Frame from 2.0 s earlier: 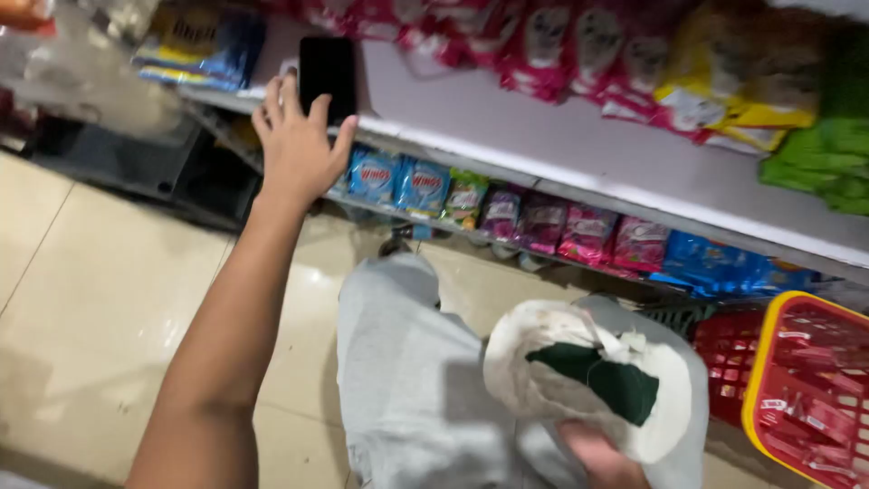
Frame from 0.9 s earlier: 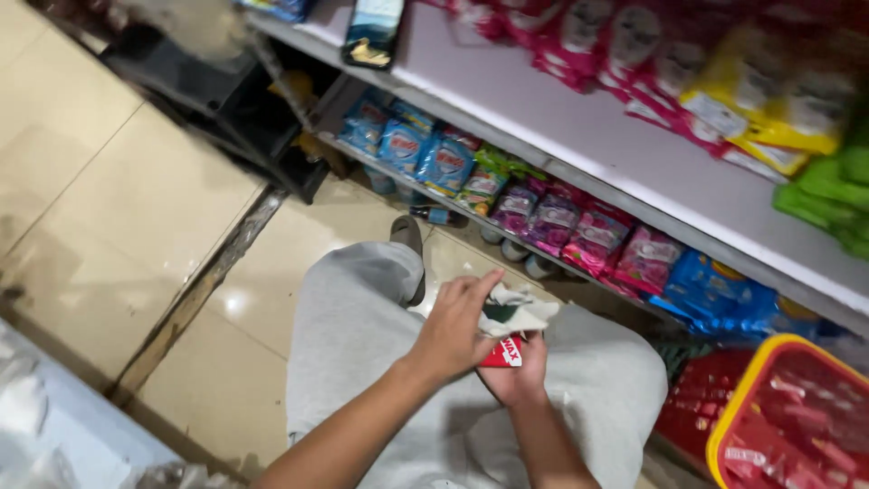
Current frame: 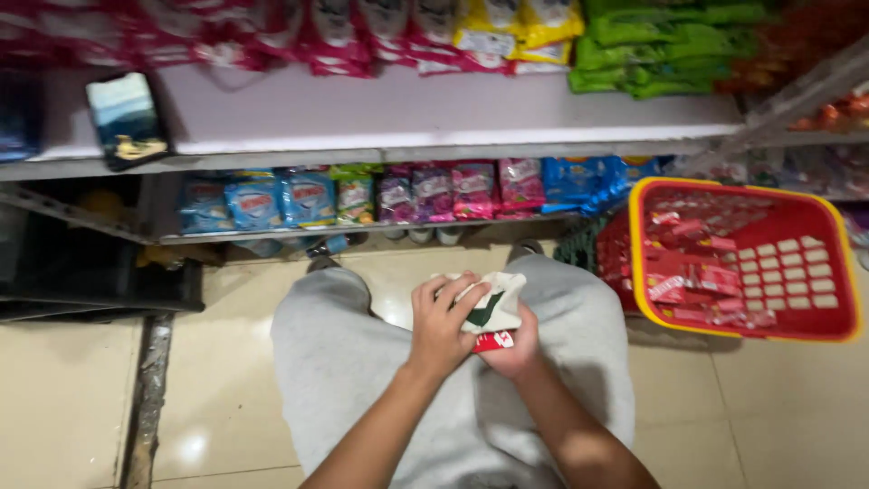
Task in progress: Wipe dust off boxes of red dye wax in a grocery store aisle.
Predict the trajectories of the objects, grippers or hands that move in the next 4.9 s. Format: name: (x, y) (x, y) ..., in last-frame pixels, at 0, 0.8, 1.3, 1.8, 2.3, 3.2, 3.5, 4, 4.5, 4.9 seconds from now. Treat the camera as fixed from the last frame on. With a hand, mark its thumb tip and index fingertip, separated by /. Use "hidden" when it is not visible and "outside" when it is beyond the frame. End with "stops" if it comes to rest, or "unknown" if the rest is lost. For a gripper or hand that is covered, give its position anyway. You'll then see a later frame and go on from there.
white cloth with dark green patch: (489, 302) (449, 350) (450, 351) (498, 347) (527, 319) (431, 345) (416, 307) (421, 307) (398, 319) (428, 342)
red dye wax box: (494, 340) (410, 292) (412, 294) (483, 295) (520, 369) (439, 279) (455, 315) (466, 313) (440, 323) (435, 292)
left hand: (474, 329)/(490, 290) (444, 366)/(442, 336) (434, 372)/(457, 346) (494, 372)/(507, 337) (501, 349)/(533, 309) (440, 360)/(416, 321) (426, 323)/(400, 288) (432, 330)/(414, 295) (409, 335)/(391, 306) (444, 350)/(409, 322)
right hand: (515, 292)/(472, 273) (431, 255)/(384, 258) (439, 268)/(393, 267) (515, 291)/(463, 280) (550, 336)/(513, 312) (468, 254)/(434, 249) (472, 277)/(445, 267) (474, 325)/(486, 289) (441, 329)/(439, 283) (455, 332)/(453, 276)

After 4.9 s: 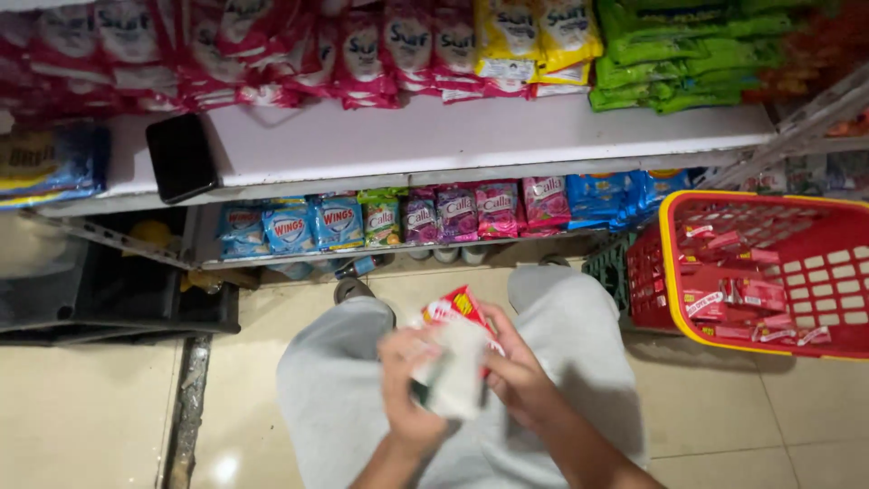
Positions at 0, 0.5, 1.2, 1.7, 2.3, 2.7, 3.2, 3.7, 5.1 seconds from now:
white cloth with dark green patch: (452, 369) (449, 380) (477, 410) (445, 405) (489, 412) (484, 420) (452, 371) (453, 391) (511, 420)
red dye wax box: (459, 318) (495, 322) (432, 327) (472, 328) (478, 322) (465, 326) (505, 364) (491, 346) (479, 323)
left hand: (469, 378)/(433, 350) (452, 392)/(446, 353) (472, 436)/(472, 393) (468, 418)/(429, 372) (502, 428)/(505, 410) (492, 454)/(489, 409) (461, 388)/(461, 336) (470, 407)/(454, 354) (522, 437)/(512, 390)
right hand: (479, 359)/(476, 301) (517, 315)/(498, 298) (451, 316)/(427, 350) (487, 325)/(476, 305) (501, 310)/(488, 302) (486, 316)/(474, 309) (508, 357)/(504, 321) (504, 327)/(488, 282) (517, 290)/(444, 302)

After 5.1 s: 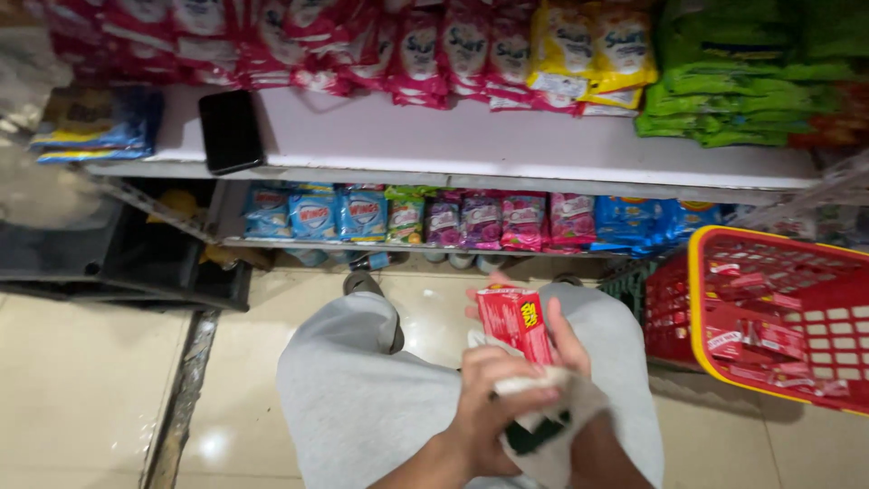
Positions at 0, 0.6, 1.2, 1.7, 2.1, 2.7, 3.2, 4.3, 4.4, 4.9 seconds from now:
white cloth with dark green patch: (546, 424) (514, 415) (535, 396) (492, 392) (439, 337) (515, 377) (485, 377) (501, 351) (492, 360) (445, 361)
red dye wax box: (515, 326) (483, 335) (511, 331) (459, 326) (467, 380) (499, 318) (461, 316) (514, 297) (505, 299) (480, 326)
left hand: (554, 442)/(551, 394) (522, 440)/(527, 404) (542, 426)/(541, 379) (489, 422)/(491, 374) (464, 358)/(435, 314) (520, 404)/(513, 354) (489, 392)/(475, 352) (523, 367)/(485, 318) (524, 378)/(478, 330) (465, 370)/(427, 337)
right hand: (558, 297)/(480, 302) (515, 307)/(467, 298) (546, 320)/(503, 306) (489, 307)/(434, 306) (481, 330)/(446, 321) (536, 336)/(504, 310) (503, 331)/(465, 301) (536, 301)/(501, 274) (535, 296)/(503, 268) (474, 340)/(474, 287)

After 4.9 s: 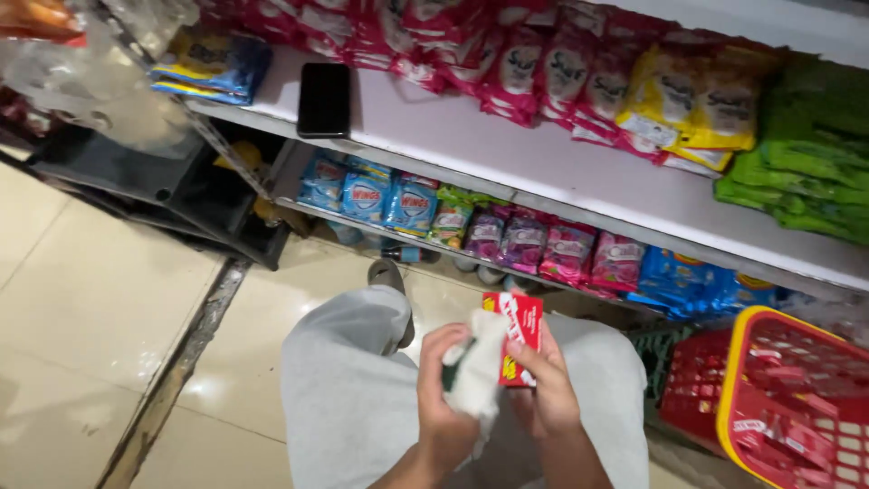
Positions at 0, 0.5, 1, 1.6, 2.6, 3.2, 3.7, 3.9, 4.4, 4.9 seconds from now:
white cloth with dark green patch: (475, 364) (537, 352) (504, 343) (526, 372) (530, 403) (547, 358) (574, 409) (536, 356) (510, 365) (530, 367)
red dye wax box: (513, 337) (548, 304) (538, 370) (538, 350) (502, 314) (581, 346) (543, 318) (530, 289) (559, 330) (588, 358)
left hand: (492, 377)/(463, 336) (526, 378)/(544, 328) (525, 359)/(505, 311) (535, 390)/(540, 344) (523, 406)/(545, 376) (552, 361)/(565, 320) (570, 411)/(594, 380) (541, 352)/(543, 315) (508, 380)/(541, 351) (525, 377)/(556, 347)
right hand: (506, 349)/(512, 297) (597, 340)/(570, 292) (560, 311)/(506, 282) (552, 335)/(516, 296) (523, 310)/(509, 290) (610, 322)/(589, 277) (602, 324)/(565, 286) (578, 336)/(549, 283) (587, 370)/(594, 293) (613, 390)/(610, 310)

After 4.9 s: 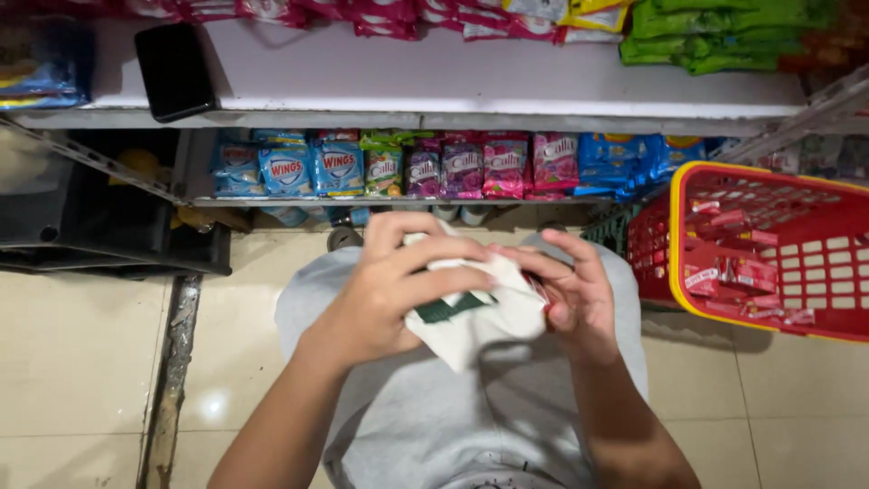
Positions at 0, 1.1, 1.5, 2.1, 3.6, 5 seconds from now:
white cloth with dark green patch: (468, 307) (435, 308) (466, 331) (462, 315) (457, 336) hidden
red dye wax box: (534, 284) (493, 279) (478, 266) (473, 265) (460, 263) outside
left hand: (469, 318)/(488, 280) (462, 297)/(427, 269) (460, 330)/(483, 314) (477, 345)/(497, 332) (453, 330)/(448, 259) unknown
right hand: (560, 309)/(547, 230) (507, 261)/(507, 245) (496, 249)/(472, 249) (489, 247)/(458, 253) (501, 311)/(505, 248) outside

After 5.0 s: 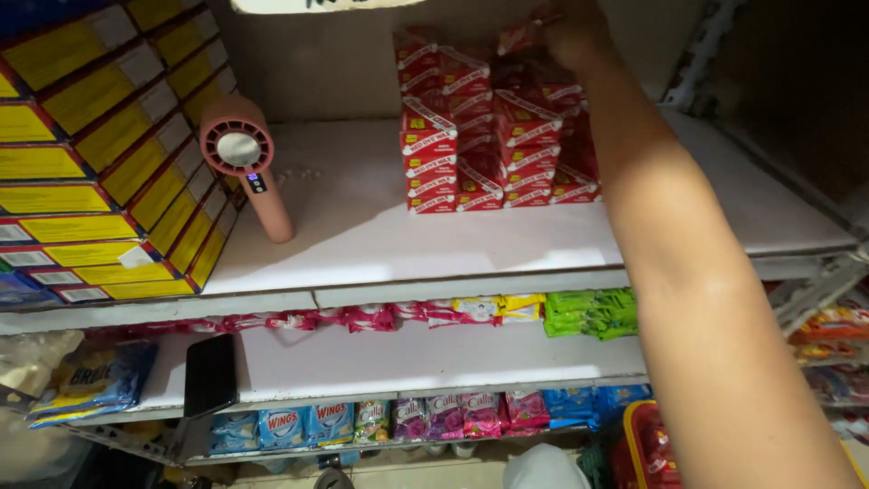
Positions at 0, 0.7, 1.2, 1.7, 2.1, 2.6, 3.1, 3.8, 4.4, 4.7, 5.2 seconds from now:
right hand: (539, 29)/(540, 16) (545, 40)/(545, 16) (735, 410)/(732, 405) outside outside outside outside outside outside outside outside/(417, 451)

